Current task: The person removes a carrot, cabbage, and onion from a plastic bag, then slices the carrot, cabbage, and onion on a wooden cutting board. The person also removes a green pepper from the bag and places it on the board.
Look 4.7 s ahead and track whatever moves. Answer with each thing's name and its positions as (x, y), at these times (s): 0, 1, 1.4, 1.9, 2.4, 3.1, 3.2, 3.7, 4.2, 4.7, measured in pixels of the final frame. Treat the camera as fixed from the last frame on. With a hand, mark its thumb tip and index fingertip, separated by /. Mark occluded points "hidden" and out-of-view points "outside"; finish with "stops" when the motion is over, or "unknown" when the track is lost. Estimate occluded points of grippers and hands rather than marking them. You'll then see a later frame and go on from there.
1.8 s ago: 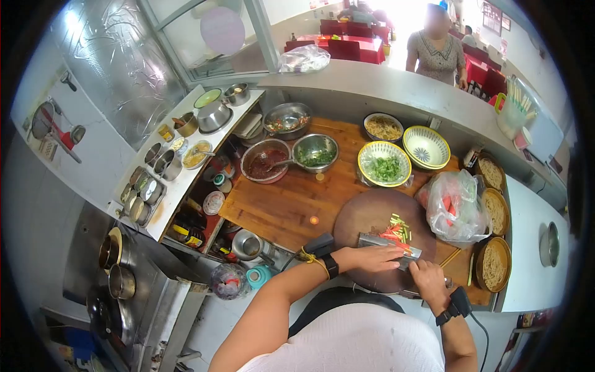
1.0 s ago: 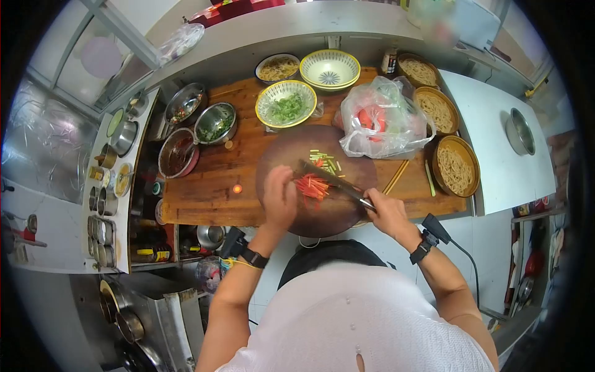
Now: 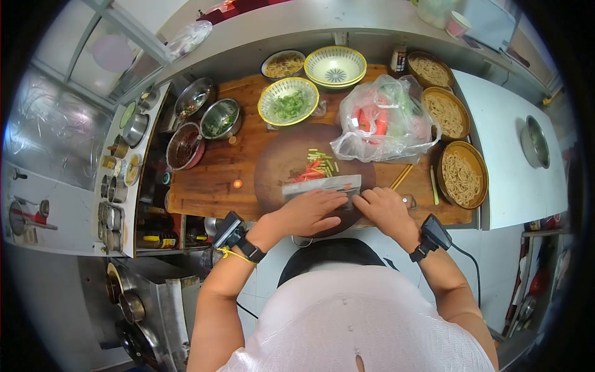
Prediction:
steel cleaver: (339, 186) (396, 226) (412, 231) (421, 224) (457, 204) (462, 186) (460, 185) (459, 180) (447, 198) (425, 197)
clear plastic bag of vegetables: (385, 121) (391, 118) (383, 121) (387, 119) (374, 120) (374, 120) (373, 119) (368, 120) (373, 117) (376, 118)
left hand: (335, 221)/(343, 197) (399, 148)/(401, 143) (376, 127)/(365, 108) (382, 101)/(382, 95) (420, 159)/(414, 146) (386, 108)/(390, 90) (379, 102)/(382, 87) (385, 141)/(392, 133) (390, 135)/(387, 135) (390, 134)/(390, 135)
right hand: (366, 208)/(360, 201) (414, 251)/(414, 242) (419, 265)/(423, 257) (420, 260)/(427, 253) (459, 240)/(464, 232) (465, 215)/(470, 206) (463, 216)/(468, 207) (464, 215)/(468, 207) (459, 219)/(459, 206) (434, 220)/(431, 211)

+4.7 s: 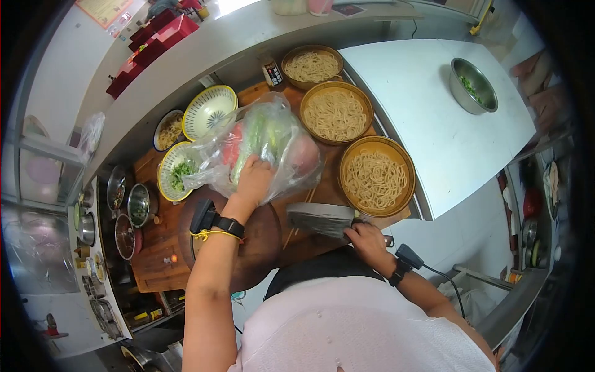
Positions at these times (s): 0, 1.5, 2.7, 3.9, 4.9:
steel cleaver: (333, 221) (317, 212) stops
clear plastic bag of vegetables: (266, 149) (257, 148) stops
brown bowl of noodles: (377, 177) (378, 60) (376, 53) stops
left hand: (269, 174)/(271, 173) (270, 172)/(270, 162) (274, 179)/(275, 171) (243, 165)/(246, 154) (242, 167)/(243, 162)
right hand: (354, 239)/(347, 231) (384, 79)/(380, 76) (321, 179)/(307, 180) (304, 163)/(299, 163) (297, 185)/(289, 185)

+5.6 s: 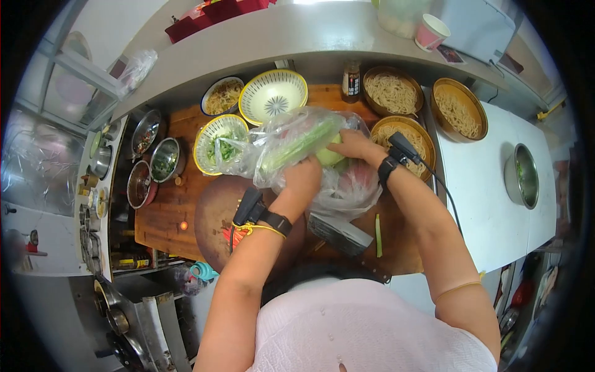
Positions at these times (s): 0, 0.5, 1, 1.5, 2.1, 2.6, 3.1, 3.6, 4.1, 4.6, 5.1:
steel cleaver: (347, 238) (347, 238) (347, 238) (347, 238) (346, 235) (267, 260) (220, 267) (225, 257) (216, 267) (224, 259) (215, 265)
cabbage wedge: (329, 152) (324, 153) (305, 177) (231, 250) (198, 262) (222, 266) (224, 272) stops
left hand: (314, 177)/(309, 163) (315, 171)/(303, 152) (316, 218)/(267, 164) (209, 263)/(228, 235) (182, 267)/(197, 251) (211, 260)/(221, 257) stops
right hand: (330, 145)/(340, 137) (318, 138)/(314, 147) (310, 220)/(304, 185) (335, 251)/(328, 242) (363, 263)/(362, 242) (283, 285)/(280, 272) (246, 290)/(243, 281) (246, 276)/(242, 269) (245, 290)/(242, 284) (245, 276)/(240, 270) (243, 286)/(239, 279)

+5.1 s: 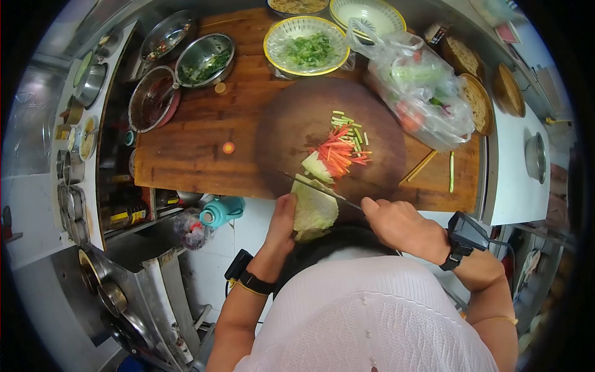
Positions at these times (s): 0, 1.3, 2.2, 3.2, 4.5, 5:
steel cleaver: (330, 194) (319, 183) (316, 177) (315, 190) (354, 147) (385, 127)
cabbage wedge: (314, 207) (315, 210) (315, 209) (316, 212) (332, 207) (488, 174)
left hand: (291, 194)/(298, 195) (293, 194)/(298, 196) (290, 197)/(295, 198) (293, 198)/(296, 200) (312, 200)/(339, 178) (480, 175)/(481, 148)
right hand: (381, 218)/(375, 210) (355, 201)/(352, 194) (354, 196)/(351, 187) (351, 210)/(345, 202) (374, 178)/(371, 167) (498, 186)/(471, 159)

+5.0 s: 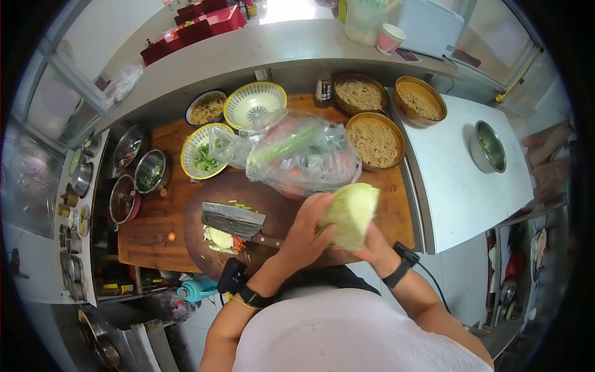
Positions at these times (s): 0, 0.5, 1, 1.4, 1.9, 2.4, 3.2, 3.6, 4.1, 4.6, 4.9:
cabbage wedge: (351, 215) (404, 192) (385, 201) (379, 205) stops
long green pepper: hidden (322, 158) (322, 158) (322, 158) (322, 158) (322, 158) (322, 158) (318, 166) (325, 160) (324, 148) (330, 139)
left hand: (325, 222)/(318, 196) (336, 172)/(331, 163) (290, 137)/(291, 140) (293, 123)/(291, 118) (312, 145)/(304, 132) (365, 189)/(368, 184) (312, 172)/(309, 173) (307, 180)/(302, 178) (322, 180)/(313, 166) (316, 143)/(306, 142) (325, 146)/(313, 134)
right hand: (368, 222)/(337, 206) (411, 201)/(403, 183) (392, 210)/(394, 188) (321, 143)/(328, 120) (351, 129)/(348, 132) (373, 140)/(373, 133) (363, 143)/(364, 139) (357, 144)/(358, 139) (364, 148)/(364, 144) (367, 150)/(366, 146) (373, 141)/(370, 136)

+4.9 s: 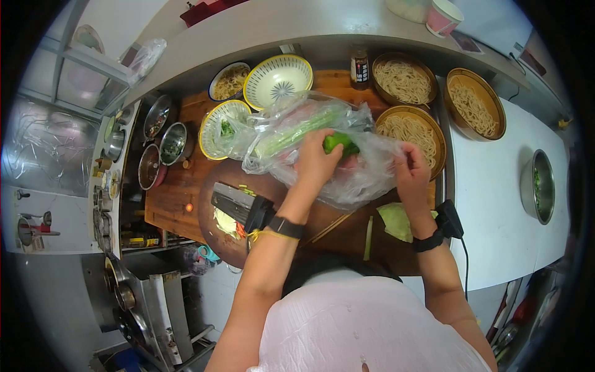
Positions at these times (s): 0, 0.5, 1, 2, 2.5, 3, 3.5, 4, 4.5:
long green pepper: (339, 144) (270, 177) (324, 213) (301, 254) (255, 254) (207, 260) (180, 253) (148, 258) (131, 260)
pepper stem and core: hidden hidden hidden hidden hidden hidden hidden (150, 275) (163, 275)
left hand: (338, 147)/(327, 131) (229, 200)/(253, 194) (299, 246)/(308, 226) (272, 269)/(271, 267) (244, 270)/(249, 262) (213, 269)/(212, 263) (186, 269)/(184, 261) (152, 277)/(152, 276) (170, 279)/(167, 280)
right hand: (396, 155)/(394, 148) (386, 193)/(404, 172) (315, 206)/(319, 193) (293, 244)/(298, 237) (233, 254)/(240, 244) (186, 267)/(189, 255) (168, 253)/(171, 246) (141, 252)/(145, 252) (127, 262)/(131, 256)

